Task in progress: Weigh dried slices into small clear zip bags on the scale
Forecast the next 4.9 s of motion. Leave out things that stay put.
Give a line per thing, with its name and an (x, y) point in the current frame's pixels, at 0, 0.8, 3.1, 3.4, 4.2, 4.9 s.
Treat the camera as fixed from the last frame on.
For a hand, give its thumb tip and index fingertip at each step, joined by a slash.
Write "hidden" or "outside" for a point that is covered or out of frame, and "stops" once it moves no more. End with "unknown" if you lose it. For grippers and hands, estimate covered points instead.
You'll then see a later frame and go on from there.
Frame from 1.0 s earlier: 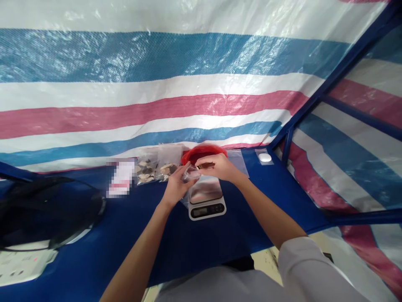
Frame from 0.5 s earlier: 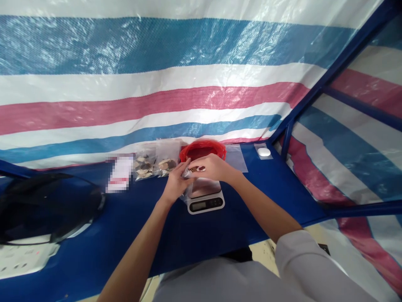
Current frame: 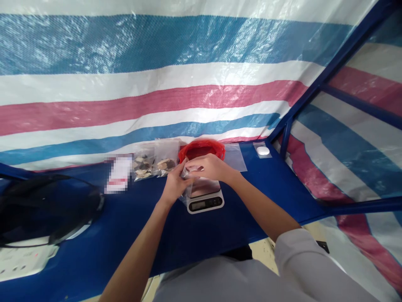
clear zip bag of dark and pale dried slices: (187, 185) (177, 182) (186, 182) (193, 178) (202, 177) (202, 175)
left hand: (198, 176)/(190, 159) (186, 173)/(179, 159) (196, 175)/(190, 159) (199, 178)/(192, 160) (197, 185)/(197, 172) (179, 191)/(179, 181)
right hand: (191, 172)/(184, 171) (188, 158)/(188, 158) (188, 172)/(186, 173) (202, 172)/(200, 171) (219, 172)/(218, 172) (231, 178)/(228, 173)

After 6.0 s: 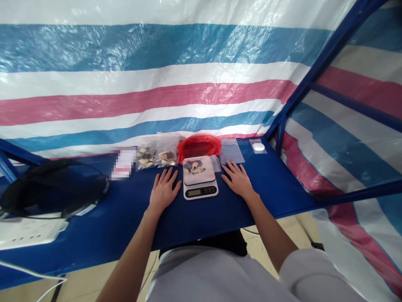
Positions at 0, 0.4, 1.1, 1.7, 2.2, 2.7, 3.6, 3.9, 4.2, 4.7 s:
left hand: (180, 182)/(178, 171) (180, 182)/(179, 171) (190, 175)/(193, 166) (197, 173)/(200, 166) (208, 153)/(210, 152) (206, 150)/(208, 151) (191, 152)/(192, 154) (191, 154)/(191, 155) (192, 154)/(192, 156) (192, 157)/(191, 160)

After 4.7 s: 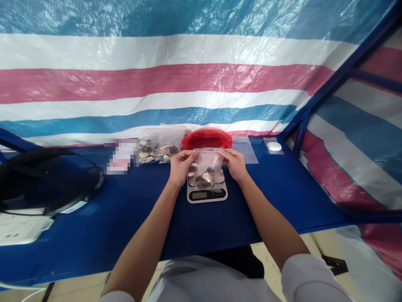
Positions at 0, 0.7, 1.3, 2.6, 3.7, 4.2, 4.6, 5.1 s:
right hand: (220, 151)/(219, 153) (216, 151)/(216, 152) (216, 151)/(215, 154) (213, 153)/(213, 154) (214, 153)/(213, 155) (213, 154)/(212, 155) (216, 152)/(214, 155) (212, 154)/(212, 155)

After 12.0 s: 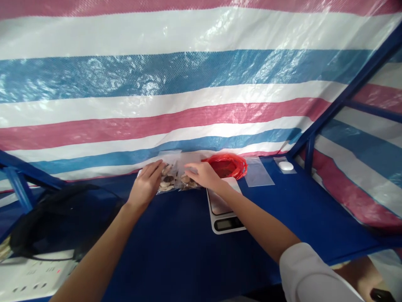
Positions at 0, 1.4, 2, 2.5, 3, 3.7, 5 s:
clear zip bag of dark and pale dried slices: (167, 173) (175, 177) hidden hidden hidden hidden hidden
left hand: (162, 174)/(170, 165) (184, 179)/(184, 170) (202, 203)/(202, 192) (203, 203)/(201, 190) (204, 204)/(202, 191) (203, 203)/(201, 191) (197, 178)/(199, 172)

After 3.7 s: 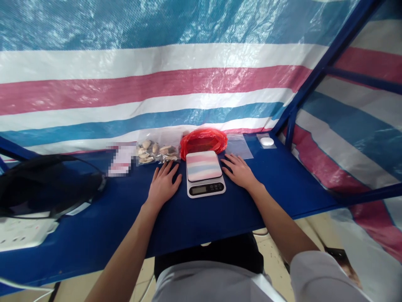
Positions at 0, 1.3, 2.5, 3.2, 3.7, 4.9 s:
clear zip bag with a few tan dried slices: (168, 148) (170, 149) (188, 137) (198, 156) (198, 158) (193, 158)
left hand: (180, 175)/(179, 165) (173, 151)/(177, 147) (184, 140)/(183, 136) (184, 156)/(181, 152) (196, 147)/(196, 153) (200, 144)/(197, 149)
right hand: (224, 168)/(221, 160) (225, 159)/(221, 154) (220, 152)/(212, 145) (210, 148)/(209, 145) (198, 145)/(196, 143) (200, 148)/(200, 151)

